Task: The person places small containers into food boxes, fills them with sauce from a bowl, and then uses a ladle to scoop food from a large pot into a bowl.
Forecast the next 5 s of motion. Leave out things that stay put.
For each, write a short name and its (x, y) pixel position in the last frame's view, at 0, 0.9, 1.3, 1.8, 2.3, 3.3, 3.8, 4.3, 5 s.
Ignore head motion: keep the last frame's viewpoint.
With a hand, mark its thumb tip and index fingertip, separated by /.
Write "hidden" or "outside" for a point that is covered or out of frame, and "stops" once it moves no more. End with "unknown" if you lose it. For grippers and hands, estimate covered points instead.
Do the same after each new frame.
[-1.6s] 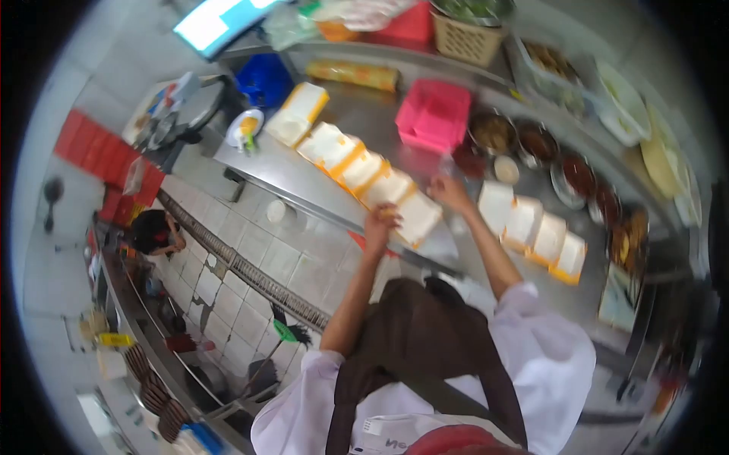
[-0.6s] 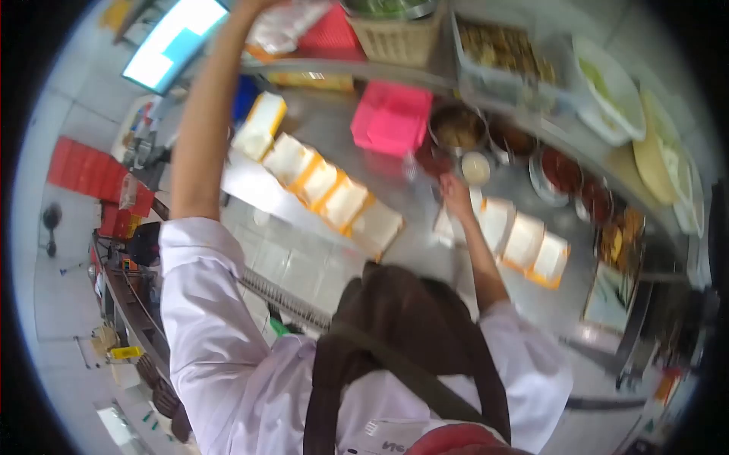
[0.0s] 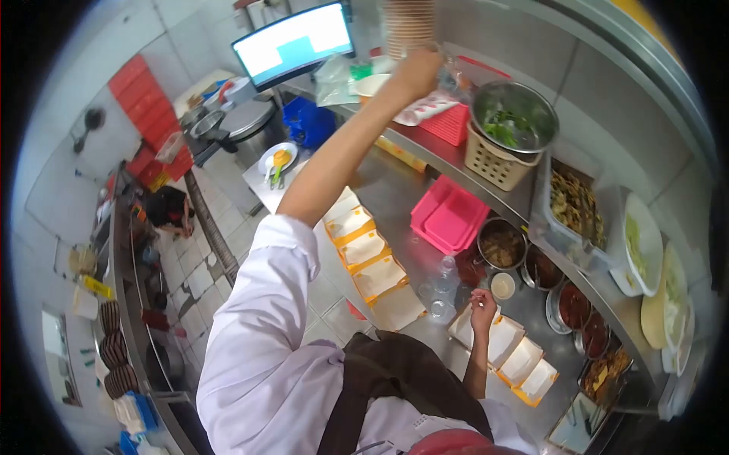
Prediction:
clear plastic sauce cup with lid: hidden (378, 59) (424, 266) (437, 269) (411, 266) (396, 255) (400, 264) (392, 269) (362, 276)
left hand: (435, 67)/(439, 63) (378, 68)/(371, 38) (426, 271)/(427, 247) (435, 278)/(437, 256) (413, 271)/(411, 255) (398, 257)/(394, 247) (401, 259)/(402, 255) (388, 256)/(396, 264) (355, 269)/(365, 272)
right hand: (473, 294)/(474, 289) (455, 275)/(455, 271) (435, 267)/(435, 247) (454, 270)/(448, 274) (450, 280)/(453, 273) (440, 299)/(448, 283) (447, 294)/(450, 285) (457, 284)/(452, 279) (394, 232)/(394, 226)

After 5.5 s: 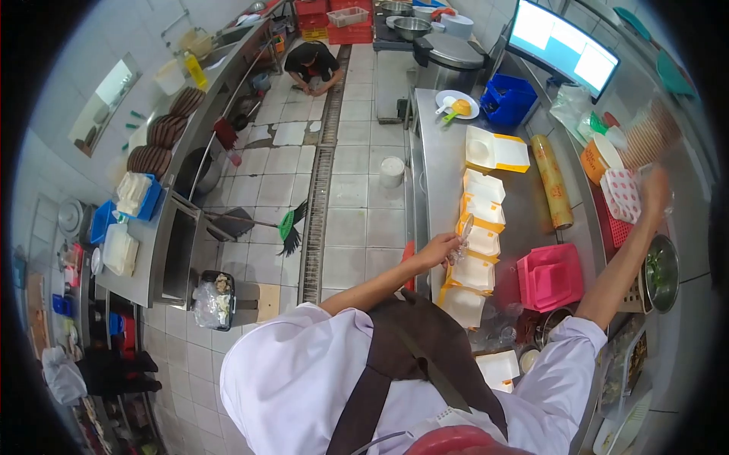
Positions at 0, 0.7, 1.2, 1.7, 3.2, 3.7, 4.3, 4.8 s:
clear plastic sauce cup with lid: hidden hidden hidden hidden (692, 237) (577, 359) (471, 377) (470, 400)
clear plastic sauce cup with lid: (458, 249) (452, 245) (447, 243) (451, 243) (668, 189) hidden hidden (455, 388)
left hand: (461, 236)/(463, 244) (455, 235)/(460, 243) (451, 234)/(455, 242) (452, 232)/(455, 241) (664, 186)/(662, 182) (669, 201)/(661, 187) (523, 280)/(525, 284) (456, 380)/(461, 382)
right hand: (648, 168)/(654, 167) (650, 185)/(652, 185) (656, 192)/(662, 182) (661, 206)/(665, 187) (686, 228)/(699, 231) (570, 356)/(571, 364) (457, 385)/(460, 383) (455, 411)/(470, 411)

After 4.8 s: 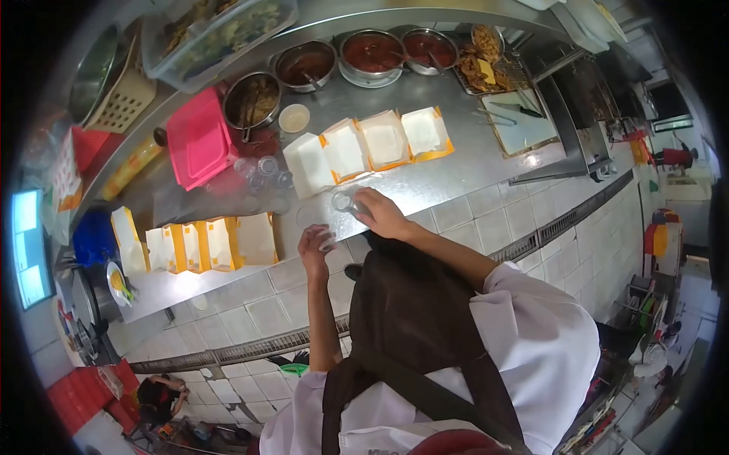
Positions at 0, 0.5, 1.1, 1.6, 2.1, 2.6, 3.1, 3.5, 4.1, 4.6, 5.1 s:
clear plastic sauce cup with lid: (342, 201) (377, 169) (340, 171) (346, 153) (338, 149) (349, 101) (346, 66) (367, 57) (371, 55) (362, 60) (357, 67)
clear plastic sauce cup with lid: (323, 239) hidden hidden hidden hidden (419, 168) (419, 168) hidden hidden hidden hidden
metal sauce spoon: (403, 56) (403, 56) (403, 56) (408, 56) (408, 56) (408, 56) (400, 50) (435, 47) (424, 41) (429, 39) (435, 38)
left hand: (319, 233)/(322, 223) (377, 178)/(361, 158) (346, 170)/(327, 162) (350, 148)/(330, 138) (335, 140)/(319, 132) (355, 101)/(338, 88) (352, 62)/(341, 54) (363, 42)/(362, 39) (361, 41)/(367, 36) (344, 48)/(349, 43) (341, 55)/(350, 52)
right hand: (362, 213)/(356, 195) (367, 155)/(366, 158) (406, 78)/(415, 76) (403, 58)/(407, 58) (420, 55)/(421, 52) (416, 58)/(421, 58) (405, 45)/(405, 47) (434, 45)/(434, 47) (444, 55)/(442, 50) (429, 50)/(426, 48) (435, 45)/(433, 41)

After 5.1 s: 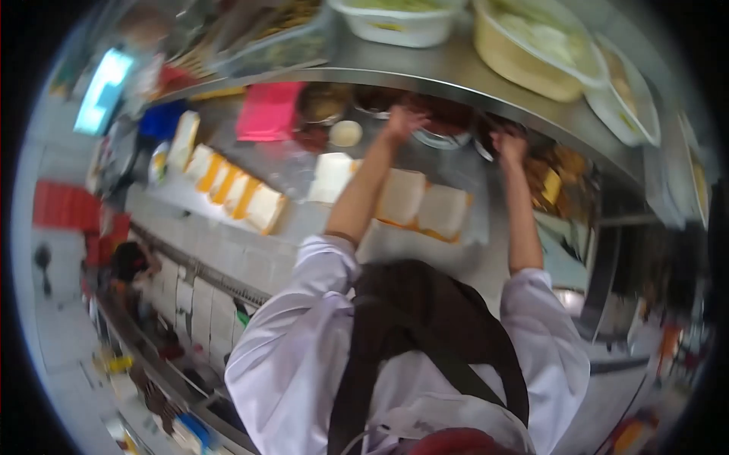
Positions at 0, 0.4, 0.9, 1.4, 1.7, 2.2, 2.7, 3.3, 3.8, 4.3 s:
clear plastic sauce cup with lid: (415, 115) (428, 113) (428, 115) (426, 117) (411, 124) (357, 188) (231, 218) (145, 265) (141, 257) (141, 251)
metal sauce spoon: (478, 119) (483, 119) (468, 120) (480, 118) (475, 120) (463, 140) hidden hidden hidden hidden
left hand: (403, 97)/(418, 97) (426, 97)/(436, 92) (425, 100)/(436, 97) (419, 101)/(434, 99) (398, 120)/(412, 109) (340, 182)/(358, 173) (218, 216)/(228, 207) (140, 264)/(145, 257) (137, 255)/(140, 250) (136, 248)/(140, 242)
right hand: (499, 128)/(499, 122) (501, 129)/(497, 130) (491, 143)/(490, 137) (501, 133)/(497, 132) (486, 128)/(491, 123) (370, 140)/(353, 155) (225, 210)/(220, 211) (100, 125)/(90, 126) (96, 112)/(84, 112) (99, 138)/(92, 133)

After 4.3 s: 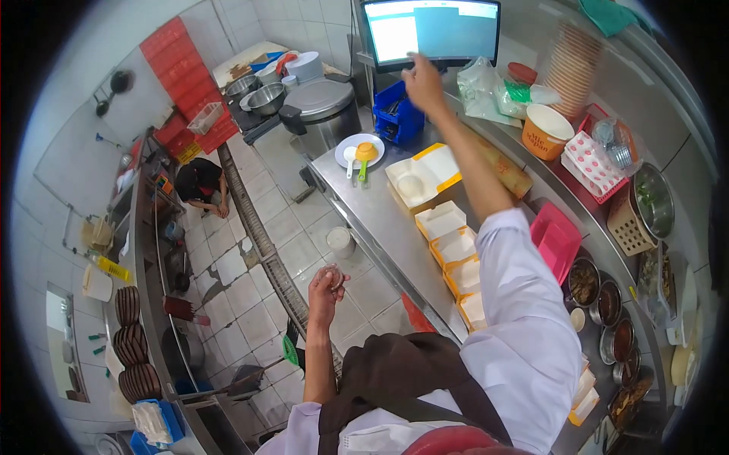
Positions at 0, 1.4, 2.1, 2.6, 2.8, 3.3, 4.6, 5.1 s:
clear plastic sauce cup with lid: (333, 279) (490, 312) (537, 339) (497, 317) (476, 309) (368, 298) (559, 437) hidden
left hand: (329, 270)/(337, 264) (493, 304)/(496, 298) (543, 332)/(543, 333) (493, 307)/(493, 299) (474, 301)/(474, 292) (366, 289)/(366, 283) (537, 394)/(536, 376) (536, 390)/(536, 377)
right hand: (407, 73)/(407, 55) (500, 302)/(493, 304) (539, 342)/(540, 335) (499, 313)/(498, 301) (484, 294)/(480, 293) (413, 54)/(441, 26) (570, 436)/(568, 435) (618, 397)/(619, 399)

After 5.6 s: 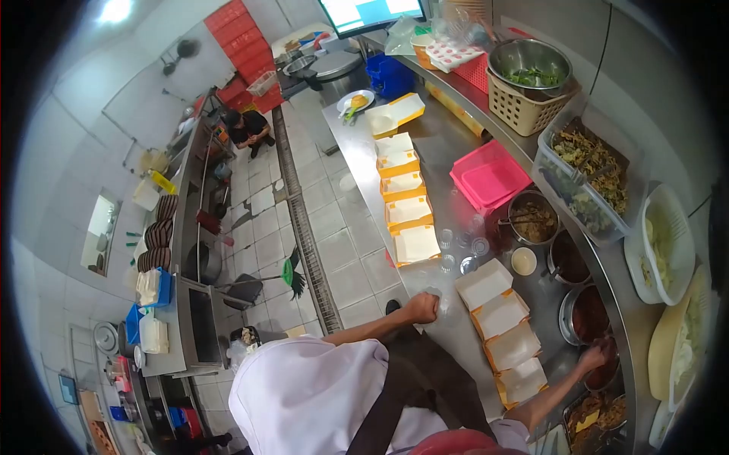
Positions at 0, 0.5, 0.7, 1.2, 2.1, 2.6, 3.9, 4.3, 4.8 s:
clear plastic sauce cup with lid: (437, 303) (430, 331) (450, 306) (555, 289) (582, 307) (578, 297) stops
left hand: (432, 306)/(432, 306) (426, 327)/(431, 329) (457, 296)/(459, 301) (559, 282)/(564, 281) (595, 295)/(598, 301) (589, 285)/(594, 291) (594, 290)/(597, 295) (592, 289)/(596, 294) (583, 292)/(589, 297)
right hand: (606, 333)/(607, 331) (608, 340)/(607, 335) (609, 340)/(608, 334) (605, 358)/(606, 347) (594, 363)/(598, 355) (606, 349)/(607, 344) (595, 355)/(597, 348) (593, 354)/(596, 348) (602, 356)/(604, 350)

